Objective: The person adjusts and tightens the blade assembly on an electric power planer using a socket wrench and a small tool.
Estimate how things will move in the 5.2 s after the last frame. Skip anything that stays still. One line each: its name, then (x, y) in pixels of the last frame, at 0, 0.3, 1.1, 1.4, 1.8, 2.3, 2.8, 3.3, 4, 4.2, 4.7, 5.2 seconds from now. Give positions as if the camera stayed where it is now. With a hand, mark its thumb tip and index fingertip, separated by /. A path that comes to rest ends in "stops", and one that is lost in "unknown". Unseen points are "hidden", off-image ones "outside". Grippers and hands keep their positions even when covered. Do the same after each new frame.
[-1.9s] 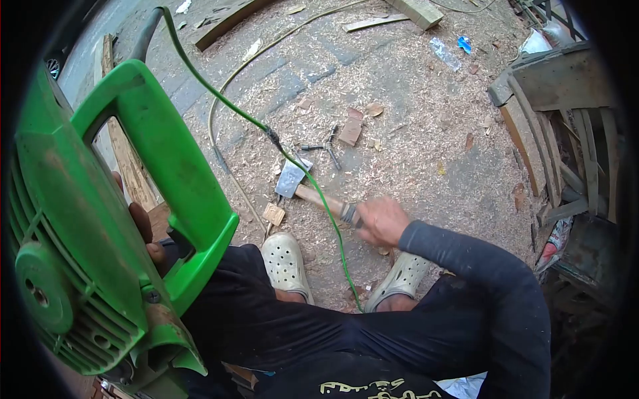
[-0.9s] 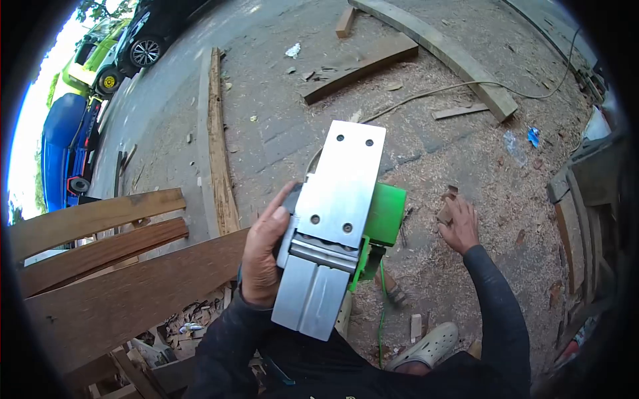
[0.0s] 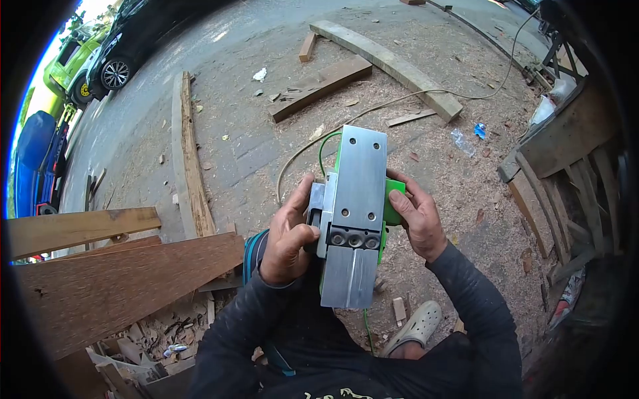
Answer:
green electric planer: (354, 214) (353, 220) (305, 192) (328, 206) (357, 202) (382, 213) (422, 313) (429, 317) (424, 321) stops
small blade clamp bolt: hidden hidden hidden hidden hidden (470, 231) (498, 291) (480, 330) (434, 351) (415, 349) (410, 346) (410, 345)
left hand: (311, 232)/(312, 180) (310, 215)/(317, 182) (288, 184)/(315, 186) (282, 187)/(313, 188) (316, 183)/(337, 174) (336, 197)/(356, 178) (384, 307)/(389, 274) (392, 314)/(379, 278) (382, 326)/(377, 286) (379, 322)/(381, 285) stops
right hand: (393, 191)/(385, 173) (401, 180)/(391, 166) (457, 294)/(457, 293) (445, 317)/(447, 314) (449, 310)/(450, 307) (471, 235)/(468, 231) (501, 293)/(503, 284) (483, 335)/(486, 323) (437, 355)/(439, 348) (428, 352)/(424, 348) (421, 349)/(417, 342) (413, 350)/(425, 344)

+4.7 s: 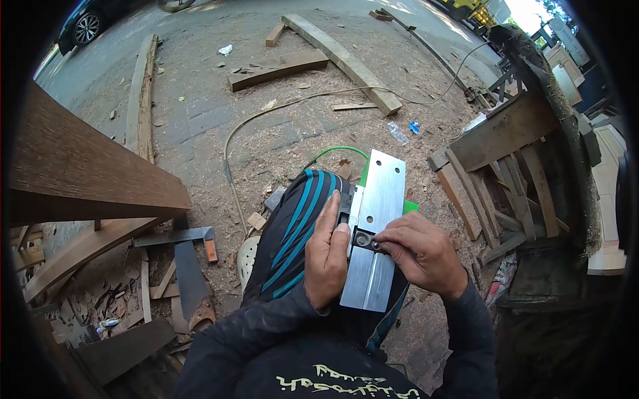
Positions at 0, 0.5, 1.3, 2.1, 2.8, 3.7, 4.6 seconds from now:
right hand: (386, 248)/(382, 239) (379, 250)/(388, 243) (377, 257)/(385, 246) (377, 256)/(386, 245) (376, 259)/(385, 248) (380, 256)/(383, 245) (380, 255)/(388, 247)

